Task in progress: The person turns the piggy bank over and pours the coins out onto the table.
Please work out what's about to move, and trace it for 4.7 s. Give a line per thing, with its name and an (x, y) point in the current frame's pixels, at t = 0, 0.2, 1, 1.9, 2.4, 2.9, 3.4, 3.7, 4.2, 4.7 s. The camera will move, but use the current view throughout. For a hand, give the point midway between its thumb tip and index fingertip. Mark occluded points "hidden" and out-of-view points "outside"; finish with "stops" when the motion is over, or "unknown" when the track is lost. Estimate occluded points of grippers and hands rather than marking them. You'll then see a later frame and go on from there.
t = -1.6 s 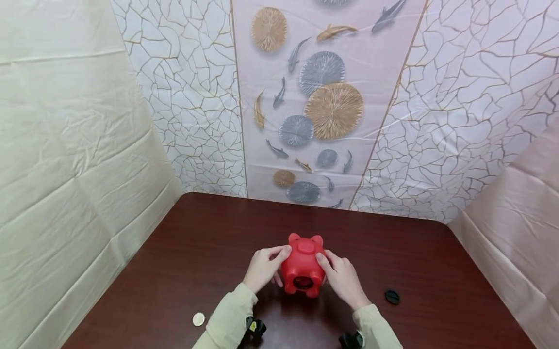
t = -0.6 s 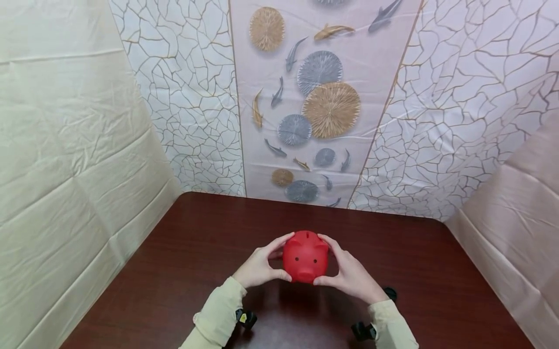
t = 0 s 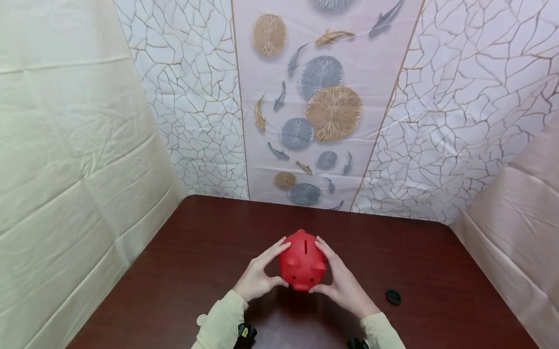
red piggy bank: (302, 260) (303, 258) (308, 250) (307, 267) (306, 273) (305, 270) (308, 257) (306, 251) (306, 244) (304, 243)
left hand: (296, 262) (296, 259) (300, 254) (301, 262) (300, 259) (300, 259) (304, 251) (303, 249) (305, 249) (300, 249)
right hand: (317, 264) (318, 262) (324, 254) (322, 265) (323, 260) (326, 261) (322, 253) (321, 252) (323, 250) (324, 248)

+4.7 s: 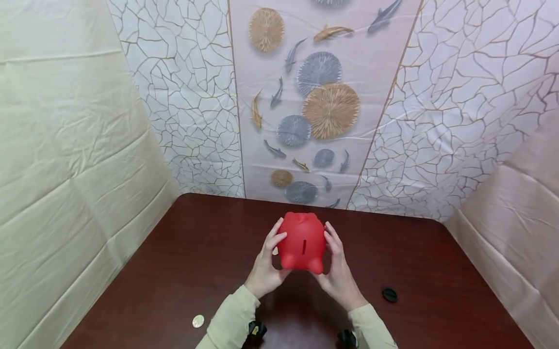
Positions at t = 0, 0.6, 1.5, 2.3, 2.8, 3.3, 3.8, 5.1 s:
red piggy bank: (301, 242) (302, 245) (299, 264) (304, 252) (305, 245) (302, 237) (301, 236) (303, 242)
right hand: (322, 248) (319, 249) (316, 260) (319, 252) (321, 251) (319, 244) (321, 239) (319, 249)

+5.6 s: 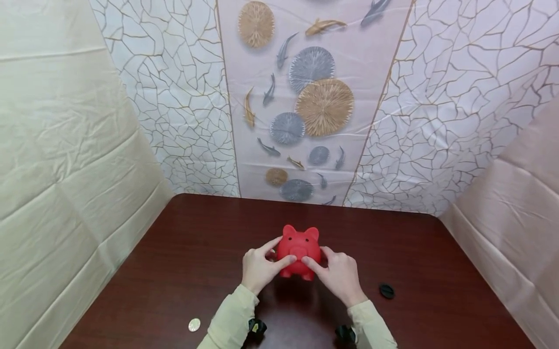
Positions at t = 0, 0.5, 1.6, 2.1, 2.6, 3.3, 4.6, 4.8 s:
red piggy bank: (299, 252) (298, 264) (295, 238) (299, 232) (301, 235) (297, 250) (301, 240) (300, 233)
right hand: (316, 252) (320, 259) (312, 244) (318, 236) (319, 240) (314, 249) (317, 244) (318, 242)

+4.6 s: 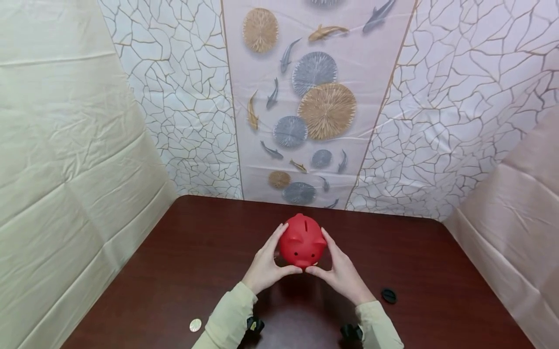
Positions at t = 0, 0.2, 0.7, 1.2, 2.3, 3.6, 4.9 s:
red piggy bank: (302, 241) (302, 235) (304, 236) (302, 237) (299, 269) (294, 239) (295, 236)
right hand: (318, 246) (319, 244) (325, 245) (318, 246) (316, 264) (311, 247) (313, 245)

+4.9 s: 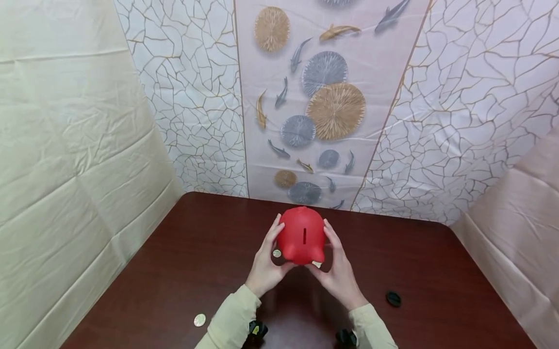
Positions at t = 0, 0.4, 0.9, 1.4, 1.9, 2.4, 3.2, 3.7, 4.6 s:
red piggy bank: (301, 236) (306, 235) (306, 241) (303, 262) (302, 253) (311, 227) (303, 245) (301, 247) (312, 228)

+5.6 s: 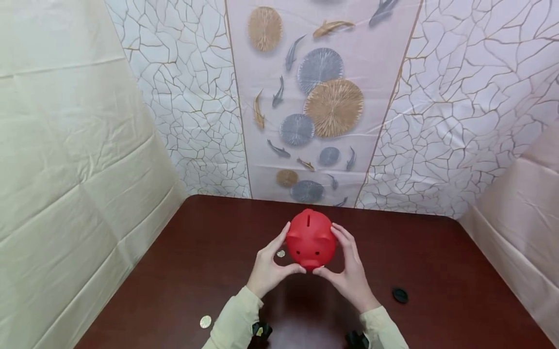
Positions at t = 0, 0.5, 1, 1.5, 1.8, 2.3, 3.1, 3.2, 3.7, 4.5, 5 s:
red piggy bank: (311, 239) (304, 249) (301, 264) (308, 249) (306, 240) (305, 234) (306, 240) (305, 241) (307, 254) (310, 246) (311, 240)

